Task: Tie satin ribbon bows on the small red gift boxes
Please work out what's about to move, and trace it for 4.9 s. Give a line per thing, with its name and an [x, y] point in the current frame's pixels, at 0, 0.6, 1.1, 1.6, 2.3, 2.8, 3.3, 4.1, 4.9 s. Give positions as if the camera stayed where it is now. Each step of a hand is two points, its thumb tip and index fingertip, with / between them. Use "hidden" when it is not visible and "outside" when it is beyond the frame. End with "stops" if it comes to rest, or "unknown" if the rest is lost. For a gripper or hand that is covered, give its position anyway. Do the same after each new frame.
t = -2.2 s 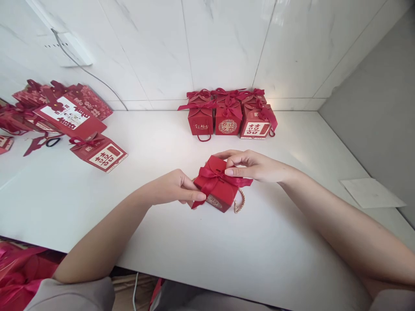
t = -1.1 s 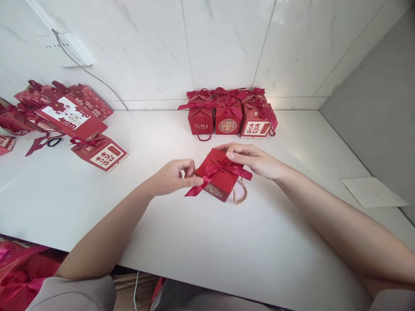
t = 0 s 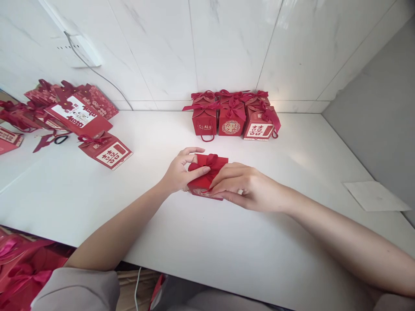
left hand: [210, 168]/[204, 171] [206, 167]/[198, 174] [207, 171]/[195, 175] [205, 167]/[196, 175] [207, 172]/[199, 179] [205, 166]/[197, 179] [201, 161]/[194, 178] [207, 167]/[198, 177] [204, 163]/[200, 177]
right hand: [220, 196]/[212, 201] [237, 154]/[229, 155] [223, 173]/[223, 169] [239, 195]/[244, 192] [223, 165]/[221, 171] [224, 164]/[230, 177] [225, 162]/[231, 175] [224, 171]/[222, 170] [258, 189]/[263, 194]

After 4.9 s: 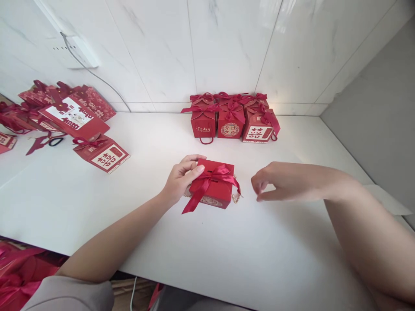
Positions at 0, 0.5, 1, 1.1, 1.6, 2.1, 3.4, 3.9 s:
red gift box with satin bow and gold cord handles: [212, 183] [213, 184] [214, 184] [216, 180] [214, 176] [210, 177] [208, 176] [202, 185]
left hand: [203, 167]/[199, 181] [210, 176]/[203, 175] [205, 194]/[190, 214] [209, 190]/[203, 204] [203, 182]/[199, 192] [195, 168]/[194, 159] [201, 165]/[207, 174] [205, 174]/[185, 176]
right hand: [259, 194]/[264, 199] [224, 173]/[225, 176] [223, 172]/[230, 184] [222, 168]/[231, 181] [225, 161]/[237, 177] [222, 163]/[229, 177] [204, 216]/[196, 208] [219, 217]/[216, 219]

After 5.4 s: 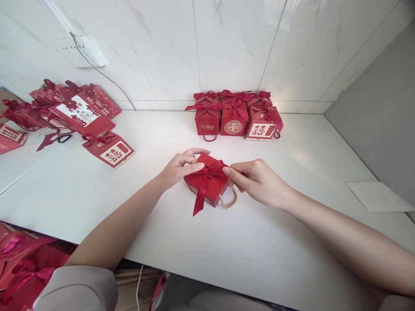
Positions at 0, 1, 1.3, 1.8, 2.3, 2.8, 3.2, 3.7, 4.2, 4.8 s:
red gift box with satin bow and gold cord handles: [207, 180] [211, 180] [212, 180] [214, 183] [212, 183] [213, 179] [213, 179] [212, 178] [213, 181] [199, 168]
left hand: [205, 165]/[198, 177] [208, 161]/[202, 175] [206, 155]/[210, 169] [205, 158]/[201, 179] [208, 167]/[196, 179] [206, 164]/[196, 178] [206, 164]/[195, 178] [204, 161]/[200, 169] [213, 172]/[214, 173] [192, 158]/[193, 159]
right hand: [224, 170]/[237, 189] [237, 195]/[246, 216] [241, 197]/[248, 218] [250, 186]/[249, 189] [224, 172]/[227, 182] [227, 165]/[232, 179] [227, 164]/[228, 177] [229, 155]/[220, 166] [230, 156]/[221, 166] [226, 157]/[223, 167]

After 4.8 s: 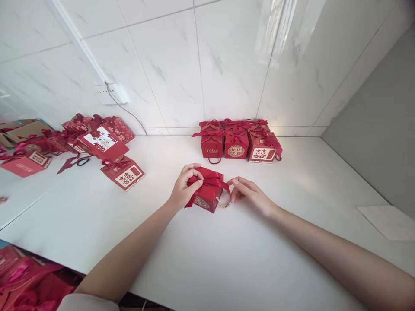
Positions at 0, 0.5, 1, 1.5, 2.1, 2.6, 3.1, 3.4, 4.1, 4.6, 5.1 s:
red gift box with satin bow and gold cord handles: [207, 190] [207, 187] [208, 187] [208, 189] [210, 190] [207, 182] [204, 174] [203, 175] [222, 181] [219, 174] [215, 172]
left hand: [201, 180]/[202, 181] [203, 180]/[203, 182] [204, 180]/[203, 182] [203, 183]/[205, 181] [204, 202]/[209, 167] unknown
right hand: [233, 180]/[230, 189] [227, 203]/[233, 211] [228, 202]/[231, 209] [228, 205]/[232, 210] [229, 207]/[233, 212] [231, 198]/[231, 192] [236, 181]/[235, 179] [230, 193]/[233, 168] [226, 201]/[228, 168] [226, 187]/[224, 175] [222, 187]/[221, 168]

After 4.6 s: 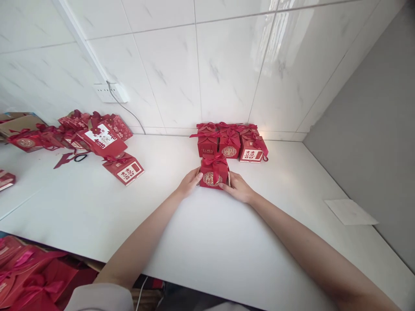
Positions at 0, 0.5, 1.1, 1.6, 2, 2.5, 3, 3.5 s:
red gift box with satin bow and gold cord handles: [214, 172] [210, 170] [203, 156] [195, 154] [189, 154] [199, 158] [203, 165] [203, 171]
left hand: [203, 173]/[208, 168] [200, 169]/[202, 163] [193, 157]/[197, 155] [180, 155]/[196, 153] [176, 157]/[195, 156] [184, 157]/[194, 154] [188, 157]/[192, 157] [183, 154]/[189, 156]
right hand: [219, 183]/[218, 173] [216, 183]/[216, 167] [216, 161]/[217, 154] [224, 158]/[215, 154] [219, 159]/[213, 158] [219, 159]/[213, 157] [217, 160]/[218, 155] [225, 156]/[221, 157]

